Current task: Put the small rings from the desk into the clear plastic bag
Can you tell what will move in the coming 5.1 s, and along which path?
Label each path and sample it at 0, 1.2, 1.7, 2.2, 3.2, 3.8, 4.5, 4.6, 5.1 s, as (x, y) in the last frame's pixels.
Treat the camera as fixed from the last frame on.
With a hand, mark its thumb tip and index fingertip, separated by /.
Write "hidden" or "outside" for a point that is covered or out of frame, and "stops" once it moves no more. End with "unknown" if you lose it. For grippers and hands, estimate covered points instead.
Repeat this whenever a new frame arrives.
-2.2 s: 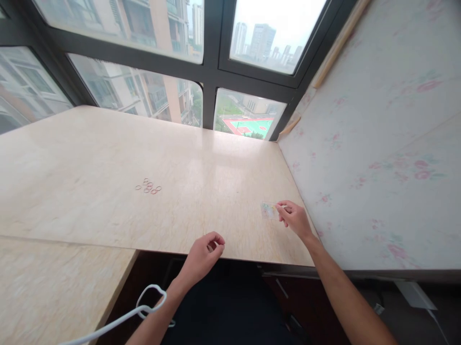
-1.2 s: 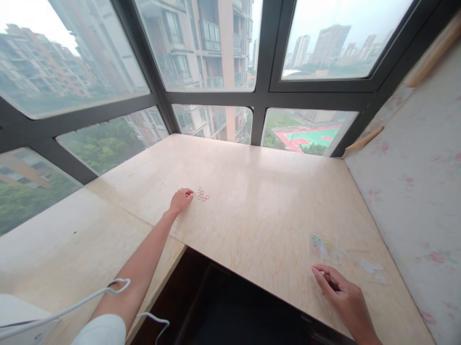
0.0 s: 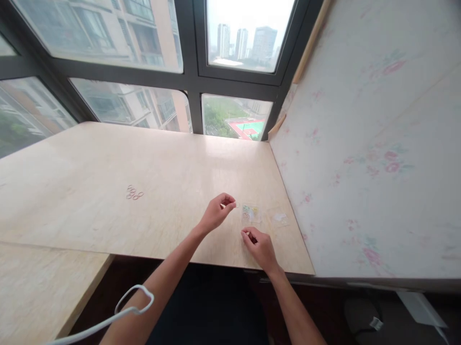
small red rubber ring: (130, 188) (130, 188) (130, 188) (131, 188) (197, 196) (257, 214) hidden hidden hidden
left hand: (235, 204)/(233, 204) (175, 263)/(176, 265) (169, 270)/(169, 271) (173, 270)/(171, 271) (170, 264)/(171, 270) (188, 249)/(184, 257) (165, 214)/(165, 219) (151, 201)/(152, 203) (121, 192)/(123, 192)
right hand: (244, 233)/(242, 235) (213, 234)/(214, 238) (138, 193)/(137, 192) (133, 190)/(133, 191) (198, 200)/(198, 200) (257, 216)/(258, 217) (253, 242)/(252, 243) stops

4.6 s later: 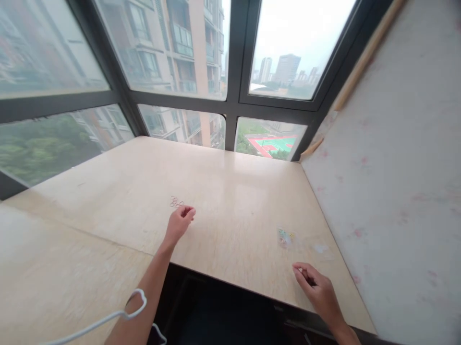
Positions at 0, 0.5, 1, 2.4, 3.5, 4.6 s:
small red rubber ring: (174, 197) (174, 197) (169, 199) (271, 218) hidden hidden
left hand: (195, 211)/(194, 213) (168, 199)/(168, 199) (170, 200)/(170, 201) (274, 214)/(268, 217) (254, 249)/(255, 254) (210, 273)/(217, 273)
right hand: (296, 271)/(293, 273) (294, 274)/(293, 272) (290, 273)/(289, 271) (295, 270)/(290, 269) (296, 270)/(291, 270) (193, 207)/(187, 204)

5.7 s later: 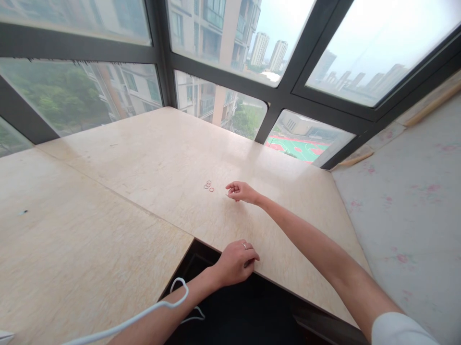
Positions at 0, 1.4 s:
small red rubber ring: (228, 194) (337, 248)
left hand: (251, 261)/(258, 263) (261, 255)/(260, 257)
right hand: (230, 196)/(226, 191) (340, 251)/(339, 251)

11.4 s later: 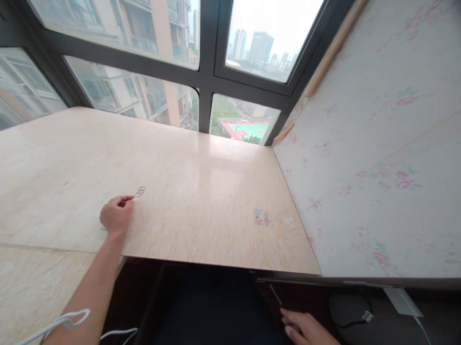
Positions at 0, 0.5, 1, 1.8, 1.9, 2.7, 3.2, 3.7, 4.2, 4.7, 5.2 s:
small red rubber ring: (137, 196) (137, 196) (138, 196) (149, 195) (155, 196) (248, 199) hidden hidden hidden hidden hidden
small red rubber ring: (140, 193) (140, 193) (140, 193) (140, 193) (140, 193) (140, 193) (140, 193) (140, 193) (140, 193) (139, 198) (194, 199)
left hand: (131, 202)/(133, 199) (129, 205)/(134, 201) (126, 203)/(131, 201) (124, 203)/(129, 199) (123, 202)/(129, 199) (126, 202)/(129, 197) (128, 202)/(131, 200) (129, 204)/(131, 200) (140, 198)/(140, 198) (137, 199)/(139, 201) (191, 188)/(190, 194)

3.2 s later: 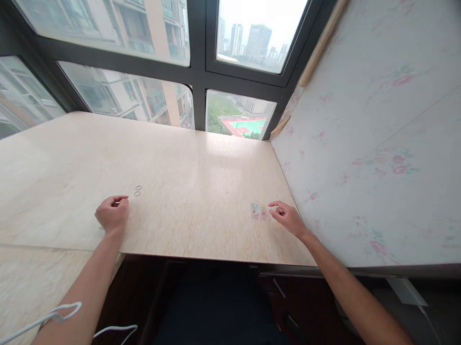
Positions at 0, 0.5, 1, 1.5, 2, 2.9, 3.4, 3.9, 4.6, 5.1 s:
small red rubber ring: (137, 194) (137, 194) (137, 194) (135, 197) (189, 196) (267, 212) (267, 212) hidden hidden hidden
left hand: (124, 202)/(127, 199) (125, 203)/(128, 199) (136, 198)/(136, 197) (133, 198)/(135, 200) (185, 186)/(184, 191) (263, 212)/(265, 214) (266, 210)/(264, 210) (268, 210)/(268, 207) (237, 228)/(237, 234) (209, 242)/(208, 249)
right hand: (272, 211)/(271, 209) (270, 228)/(270, 228) (270, 228)/(270, 226) (269, 228)/(269, 226) (269, 227)/(268, 225) (271, 224)/(268, 224) (271, 224)/(268, 225) (271, 224)/(268, 224) (273, 222)/(271, 224) (248, 222)/(244, 228)

